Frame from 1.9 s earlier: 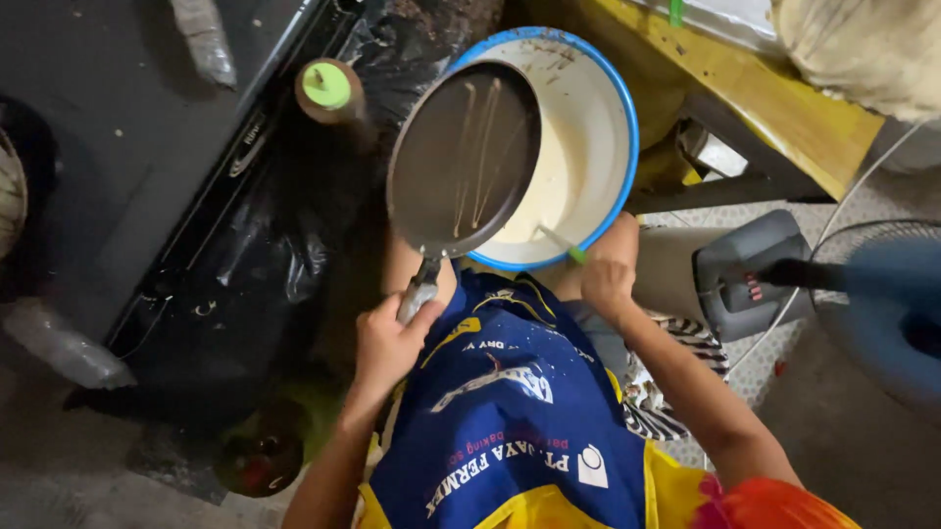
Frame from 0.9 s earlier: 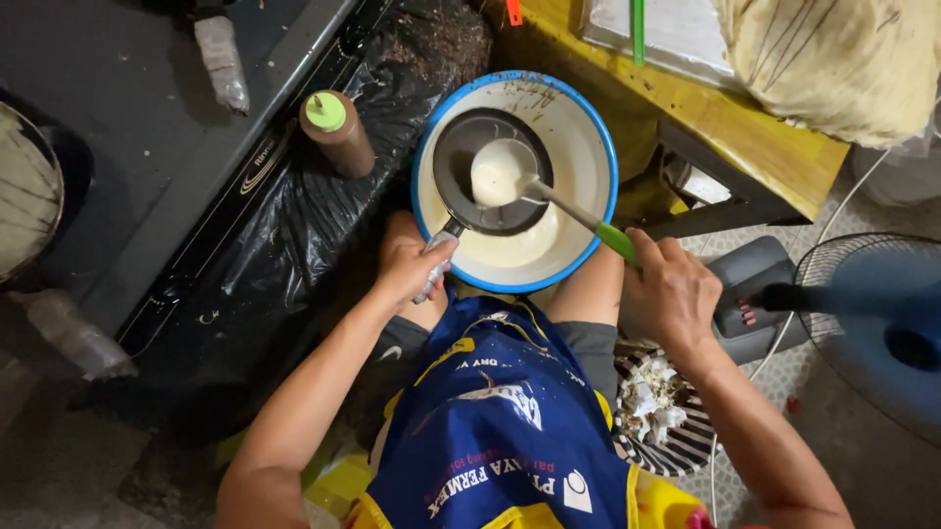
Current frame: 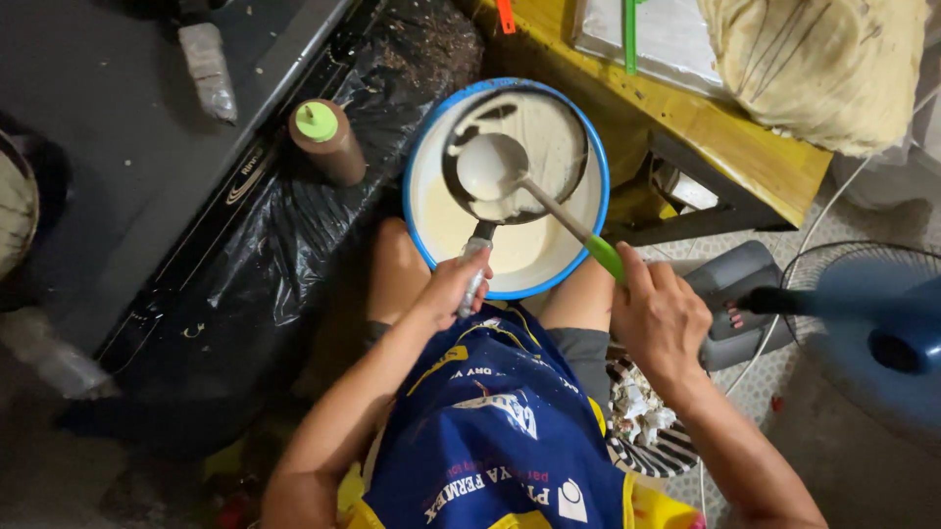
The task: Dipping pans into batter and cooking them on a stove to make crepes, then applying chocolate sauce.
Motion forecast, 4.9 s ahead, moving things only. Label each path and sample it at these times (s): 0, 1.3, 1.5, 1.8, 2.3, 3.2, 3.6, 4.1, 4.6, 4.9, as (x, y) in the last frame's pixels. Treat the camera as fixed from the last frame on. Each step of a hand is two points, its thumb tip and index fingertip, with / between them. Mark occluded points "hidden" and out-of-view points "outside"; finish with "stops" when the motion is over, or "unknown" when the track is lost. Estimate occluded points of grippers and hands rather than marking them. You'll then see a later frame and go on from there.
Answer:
black crepe pan with wrapped handle: (515, 156) (517, 196) (484, 206) (463, 203) (384, 204) outside outside stops
black crepe pan with wrapped handle: (15, 206) (15, 206) (15, 206) (15, 206) (15, 206) outside (629, 119) (786, 91) (828, 62) (791, 37)
ladle with green handle: (551, 206) (549, 270) (534, 271) (536, 275) (546, 296) stops
left hand: (485, 249)/(486, 274) (423, 273)/(407, 257) (428, 265)/(410, 264) (428, 269)/(423, 270) (354, 292)/(379, 259) (72, 271)/(117, 271) (119, 389)/(183, 349) (312, 327)/(355, 344) (394, 305)/(411, 319) (547, 257)/(536, 218)
right hand: (627, 281)/(624, 240) (579, 298)/(583, 287) (565, 304)/(561, 291) (558, 302)/(563, 282) (250, 313)/(255, 308) (415, 190)/(369, 163) (659, 267)/(637, 253) (739, 209)/(787, 180) (774, 195)/(832, 154) (701, 176)/(680, 191)

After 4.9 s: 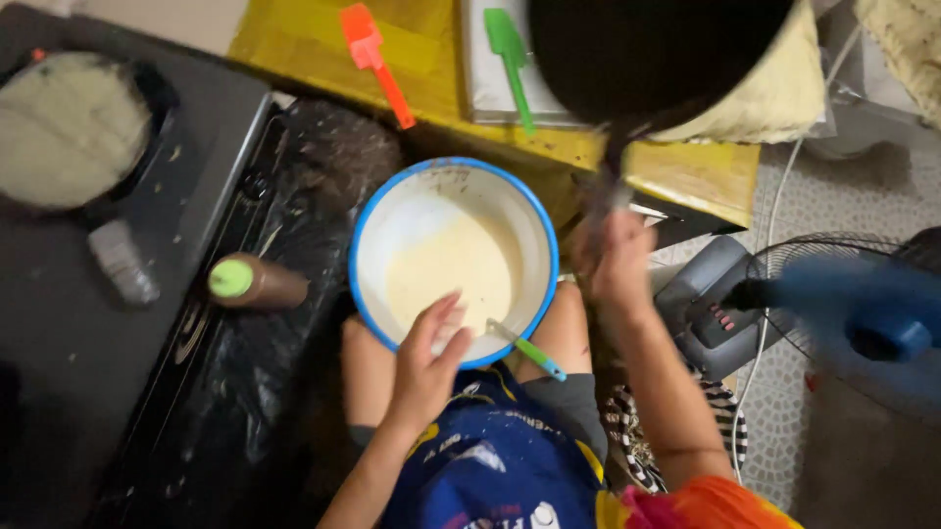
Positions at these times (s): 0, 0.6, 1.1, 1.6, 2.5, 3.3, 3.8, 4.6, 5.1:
black crepe pan with wrapped handle: (662, 51) (78, 409) (416, 274) (479, 281) (213, 328) (507, 288) (418, 268) (398, 280) (421, 254)
ladle with green handle: (523, 347) (523, 347) (523, 347) (523, 347) (523, 347) (523, 347) (523, 347) (520, 293) (515, 297)
chocolate sauce squeeze bottle with green cap: (259, 282) (257, 278) (488, 312) (568, 303) hidden (242, 281) stops
left hand: (467, 339)/(451, 300) (251, 510)/(246, 521) (416, 402)/(410, 416) (465, 398)/(449, 420) (308, 469)/(306, 472) (485, 440)/(474, 442) (431, 419)/(414, 432) (384, 402)/(363, 427) (389, 362)/(370, 374)
right hand: (607, 212)/(593, 230) (249, 325)/(264, 233) (472, 334)/(473, 281) (536, 328)/(560, 275) (300, 243)/(288, 227) (603, 305)/(609, 285) (687, 394)/(696, 373) (563, 295)/(560, 294) (605, 322)/(592, 295)

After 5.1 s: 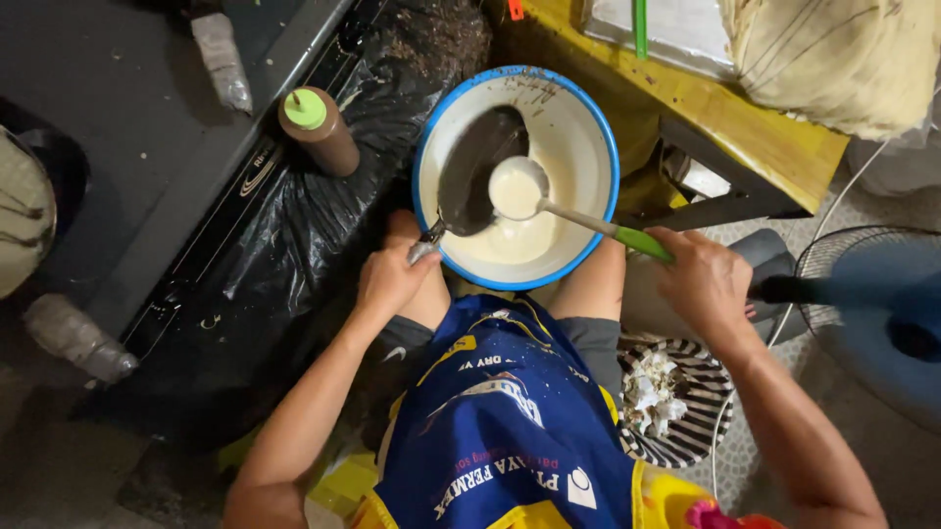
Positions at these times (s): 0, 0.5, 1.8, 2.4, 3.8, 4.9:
black crepe pan with wrapped handle: (482, 170) (459, 148) (526, 193) (538, 197) (496, 184) outside
ladle with green handle: (581, 219) (569, 166) (599, 181) (560, 192) (566, 287) (566, 287)
left hand: (438, 257)/(414, 268) (433, 235)/(429, 261) (483, 299)/(468, 311) (486, 302)/(474, 318) (441, 264)/(430, 271) (207, 18)/(231, 56)
right hand: (660, 264)/(654, 236) (637, 232)/(634, 191) (639, 259)/(648, 226) (607, 253)/(615, 224) (509, 210)/(478, 149) outside

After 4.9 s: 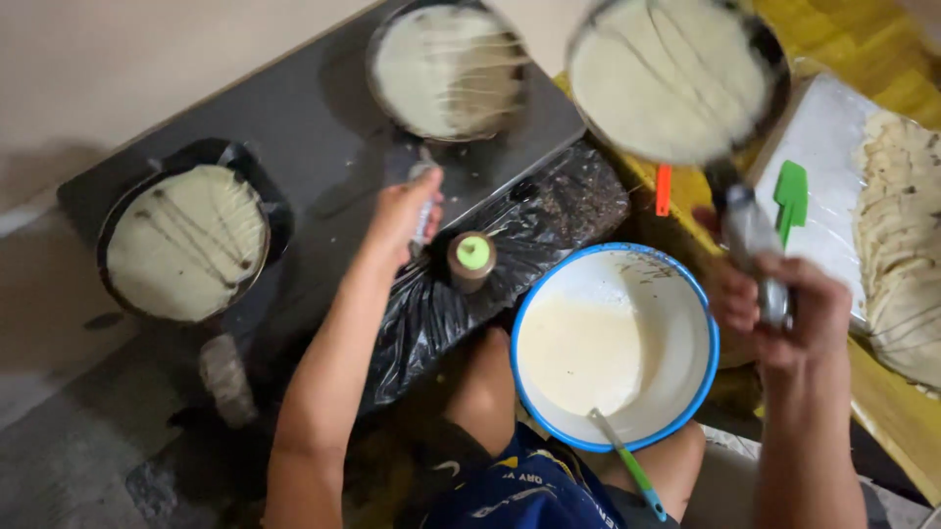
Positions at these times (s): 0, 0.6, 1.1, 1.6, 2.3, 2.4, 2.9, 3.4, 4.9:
black crepe pan with wrapped handle: (448, 71) (441, 120) stops
black crepe pan with wrapped handle: (676, 76) outside (927, 180) (715, 225) (347, 304) (357, 308) (595, 352) (619, 376) (585, 352)
ladle with green handle: (628, 460) (628, 460) (628, 460) (628, 460) (628, 460) (628, 460) (628, 460) (628, 460) (698, 430)
chocolate sauce squeeze bottle with green cap: (470, 262) (470, 262) (470, 262) (470, 262) (470, 262) (485, 280) (667, 431) (715, 466) (480, 273)
left hand: (434, 177)/(437, 203) (301, 194)/(320, 192) unknown
right hand: (769, 264)/(701, 222) (915, 296)/(917, 291) outside outside (477, 321)/(522, 256) (458, 310)/(502, 242) (641, 436)/(651, 372) (688, 476)/(712, 435) (750, 473)/(751, 474)

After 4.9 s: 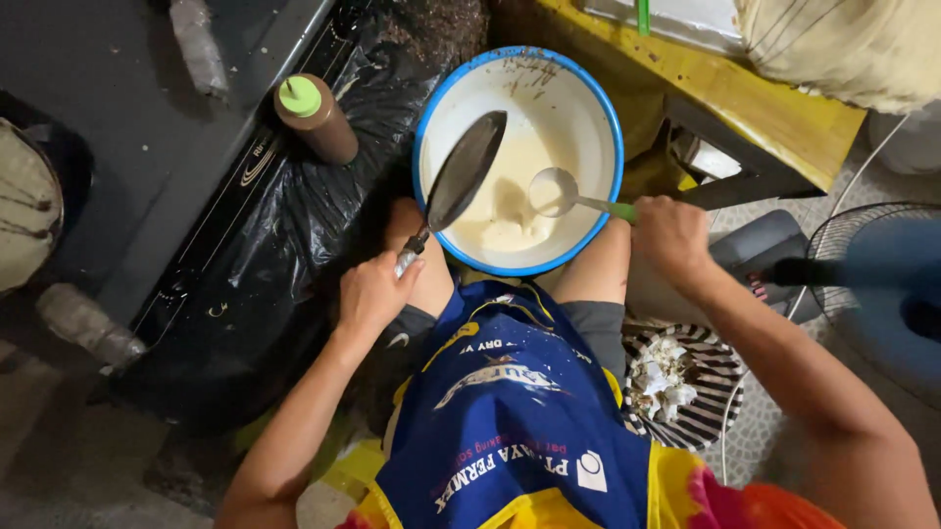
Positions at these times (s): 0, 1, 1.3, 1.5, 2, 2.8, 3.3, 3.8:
black crepe pan with wrapped handle: (466, 170) (446, 128) (442, 111) (477, 100) (521, 172) (547, 159) (515, 166) (472, 176)
ladle with green handle: (591, 203) (553, 115) (546, 149) (539, 169) (558, 177) (568, 169) (569, 238) (546, 257)
left hand: (420, 266)/(393, 274) (423, 227)/(434, 254) (466, 244)/(464, 261) (475, 226)/(474, 246) (475, 255)/(456, 274) (487, 275)/(478, 290) (441, 267)/(417, 267) (416, 252)/(412, 256)
right hand: (647, 225)/(648, 225) (618, 187)/(620, 140) (628, 222)/(623, 179) (621, 240)/(616, 198) (614, 240)/(620, 211) (627, 238)/(635, 202) (600, 274)/(606, 258) (561, 281)/(569, 257)

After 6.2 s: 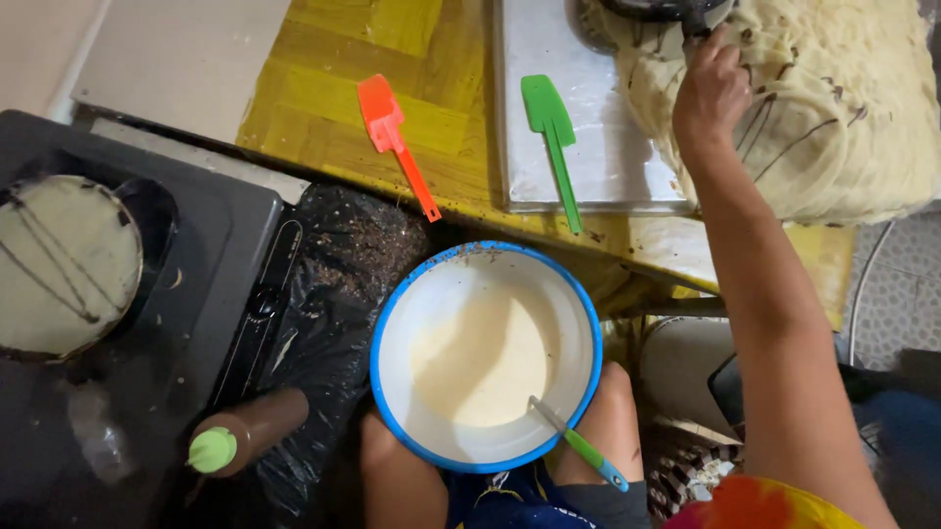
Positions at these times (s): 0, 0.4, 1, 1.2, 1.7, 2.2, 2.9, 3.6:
black crepe pan with wrapped handle: (662, 7) (619, 11) outside outside (456, 383) (465, 384) outside (418, 369)
ladle with green handle: (575, 441) (575, 441) (575, 441) (575, 441) (575, 441) (575, 441) (575, 441) (567, 385)
chocolate sauce squeeze bottle with green cap: (250, 432) (250, 432) (250, 432) (254, 405) (517, 465) (565, 489) (392, 457) (243, 429)
right hand: (714, 65)/(728, 22) (624, 105)/(626, 103) (299, 483)/(311, 448) (261, 433)/(265, 353) (497, 477)/(502, 397) (539, 490)/(554, 430) (332, 438)/(317, 378) (624, 398)/(620, 396)

